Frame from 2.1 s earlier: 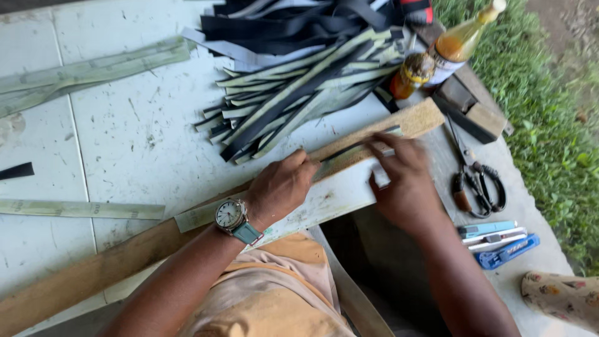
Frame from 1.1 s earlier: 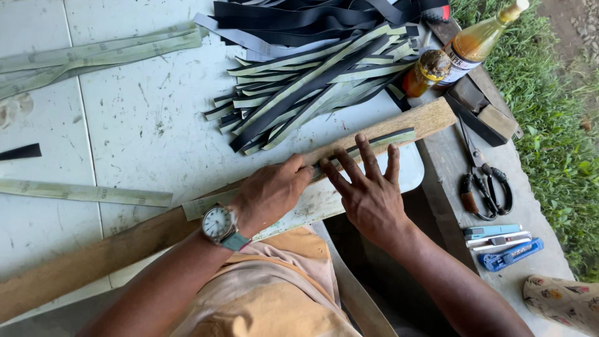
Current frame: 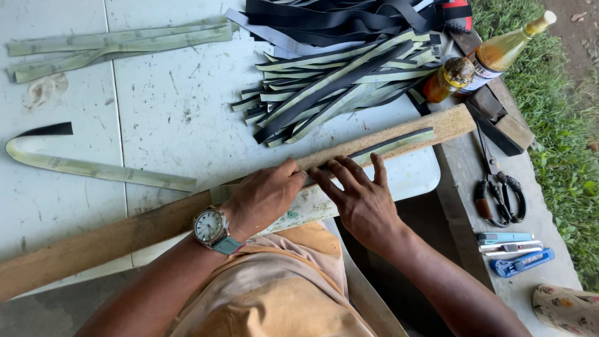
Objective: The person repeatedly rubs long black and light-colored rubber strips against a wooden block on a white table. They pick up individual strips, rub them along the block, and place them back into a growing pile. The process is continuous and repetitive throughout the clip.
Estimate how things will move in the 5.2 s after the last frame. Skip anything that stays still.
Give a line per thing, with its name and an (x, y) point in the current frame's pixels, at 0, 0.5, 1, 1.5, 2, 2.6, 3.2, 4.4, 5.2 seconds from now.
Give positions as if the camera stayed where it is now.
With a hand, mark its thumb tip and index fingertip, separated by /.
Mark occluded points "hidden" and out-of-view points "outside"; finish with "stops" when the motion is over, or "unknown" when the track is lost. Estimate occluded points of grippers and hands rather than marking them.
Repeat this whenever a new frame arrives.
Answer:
black and pale green rubber strip: (324, 170) (322, 176) (323, 172) (331, 168) (329, 175) (340, 171) (349, 170) (332, 168) (350, 153)
left hand: (293, 183)/(299, 175) (278, 191)/(289, 182) (264, 198)/(271, 192) (249, 205)/(261, 192) (238, 208)/(250, 197) (225, 211)/(238, 196) (221, 231)/(222, 207) (218, 242)/(218, 212) (182, 209)/(172, 191)
right hand: (343, 197)/(317, 166) (331, 202)/(306, 172) (317, 208)/(292, 180) (306, 209)/(283, 179) (297, 215)/(273, 185) (276, 228)/(258, 190) (275, 223)/(247, 193) (447, 169)/(428, 133) (424, 55)/(421, 52)

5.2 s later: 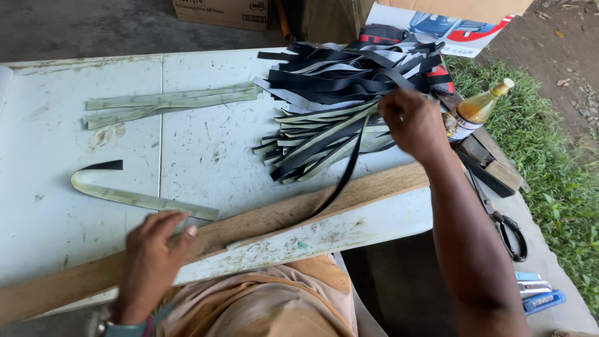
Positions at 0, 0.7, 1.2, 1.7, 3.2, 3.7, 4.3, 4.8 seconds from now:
black and pale green rubber strip: (339, 187) (347, 166) (340, 133) (342, 134) (336, 138) stops
black and pale green rubber strip: (108, 194) (101, 199) (143, 209) (196, 197) (267, 215) (272, 209) (267, 214) (264, 216)
left hand: (193, 231)/(186, 215) (162, 210)/(156, 207) (172, 207)/(175, 200) (230, 188)/(223, 190) (342, 196)/(345, 184) (343, 196)/(347, 183) (333, 200)/(340, 192) (319, 202)/(326, 196)
right hand: (390, 109)/(387, 107) (350, 157)/(345, 141) (289, 147)/(280, 133) (279, 137)/(277, 112) (364, 201)/(363, 183) (361, 209)/(357, 192) (355, 213)/(357, 200) (352, 215)/(345, 188)

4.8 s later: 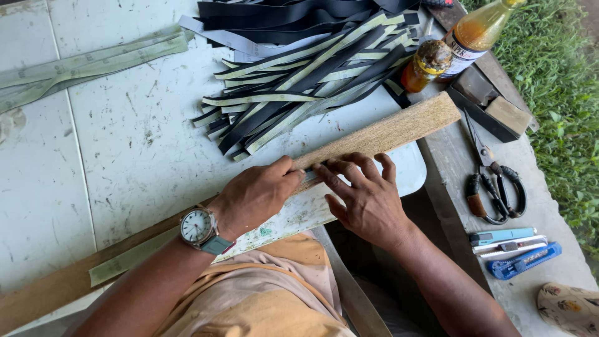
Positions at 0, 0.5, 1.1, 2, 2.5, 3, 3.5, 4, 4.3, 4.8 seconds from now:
black and pale green rubber strip: (208, 223) (206, 221) (214, 216) (225, 207) (241, 215) (302, 179) (299, 182) (297, 183) (289, 187) (302, 180)
left hand: (290, 184)/(297, 176) (278, 193)/(286, 183) (258, 201)/(269, 189) (230, 220)/(240, 205) (239, 218)/(248, 203) (307, 183)/(312, 180) (293, 191)/(297, 187) (275, 199)/(283, 189) (262, 207)/(271, 194) (254, 212)/(266, 196)
right hand: (331, 196)/(320, 164) (327, 201)/(311, 169) (313, 208)/(287, 176) (287, 214)/(251, 190) (356, 185)/(348, 178) (364, 188)/(352, 160) (337, 202)/(315, 168) (332, 203)/(306, 171) (322, 205)/(290, 178) (351, 184)/(327, 164)

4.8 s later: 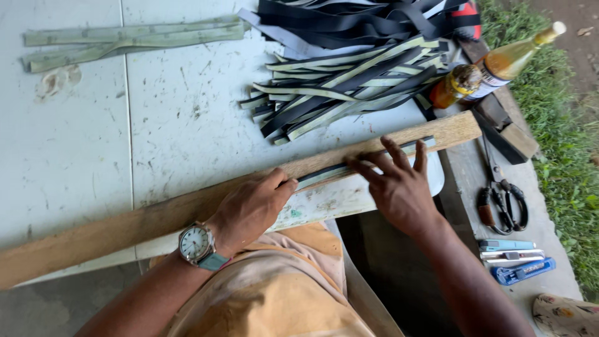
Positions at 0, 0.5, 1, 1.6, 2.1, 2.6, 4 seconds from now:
black and pale green rubber strip: (328, 172) (373, 155) (373, 155) (368, 157) (363, 157) (365, 159) (380, 162)
left hand: (280, 198)/(292, 184) (329, 171)/(335, 166) (316, 178)/(320, 174) (297, 185)/(306, 174) (284, 192)/(294, 181) (270, 192)/(281, 180) (258, 206)/(282, 183)
right hand: (372, 182)/(352, 160) (427, 155)/(419, 134) (362, 193)/(350, 156) (349, 202)/(330, 165) (333, 202)/(313, 166) (327, 202)/(307, 167) (350, 200)/(327, 164)

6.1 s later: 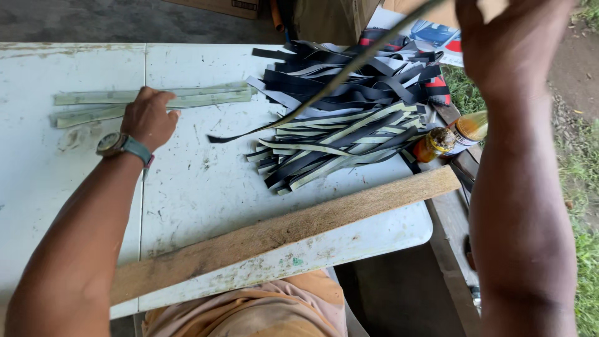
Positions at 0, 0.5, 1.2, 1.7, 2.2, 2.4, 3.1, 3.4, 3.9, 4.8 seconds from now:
black and pale green rubber strip: (154, 105) (143, 115) (190, 182) (193, 208) (277, 239) (284, 237) (292, 231) (295, 230) (287, 238) (270, 245)
black and pale green rubber strip: (157, 96) (150, 108) (201, 161) (175, 179) stops
black and pale green rubber strip: (159, 92) (153, 104) (178, 167) (153, 187) stops
left hand: (176, 115)/(172, 100) (154, 122)/(143, 119) (183, 190)/(177, 181) (114, 228)/(109, 213) (159, 268)/(149, 263) (177, 238)/(159, 227) (352, 213)/(363, 201) (352, 217)/(361, 204) (341, 218)/(343, 213) (323, 224)/(327, 218)

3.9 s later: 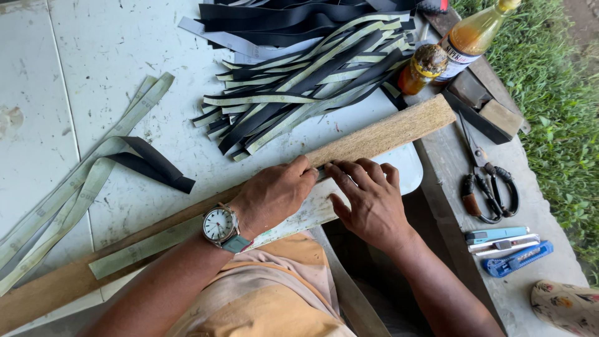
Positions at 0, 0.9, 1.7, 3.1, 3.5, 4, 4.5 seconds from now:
black and pale green rubber strip: (208, 225) (204, 227) (210, 220) (270, 193) (288, 186) (283, 182) (279, 189)
left hand: (303, 185)/(306, 179) (281, 195)/(287, 187) (261, 208)/(265, 201) (268, 203)/(277, 190) (285, 186)/(292, 181) (266, 193)/(272, 184) (250, 206)/(259, 192)
right hand: (334, 198)/(328, 165) (326, 203)/(311, 171) (309, 215)/(288, 182) (371, 164)/(363, 152) (324, 199)/(317, 165) (314, 202)/(297, 169) (303, 211)/(281, 180)

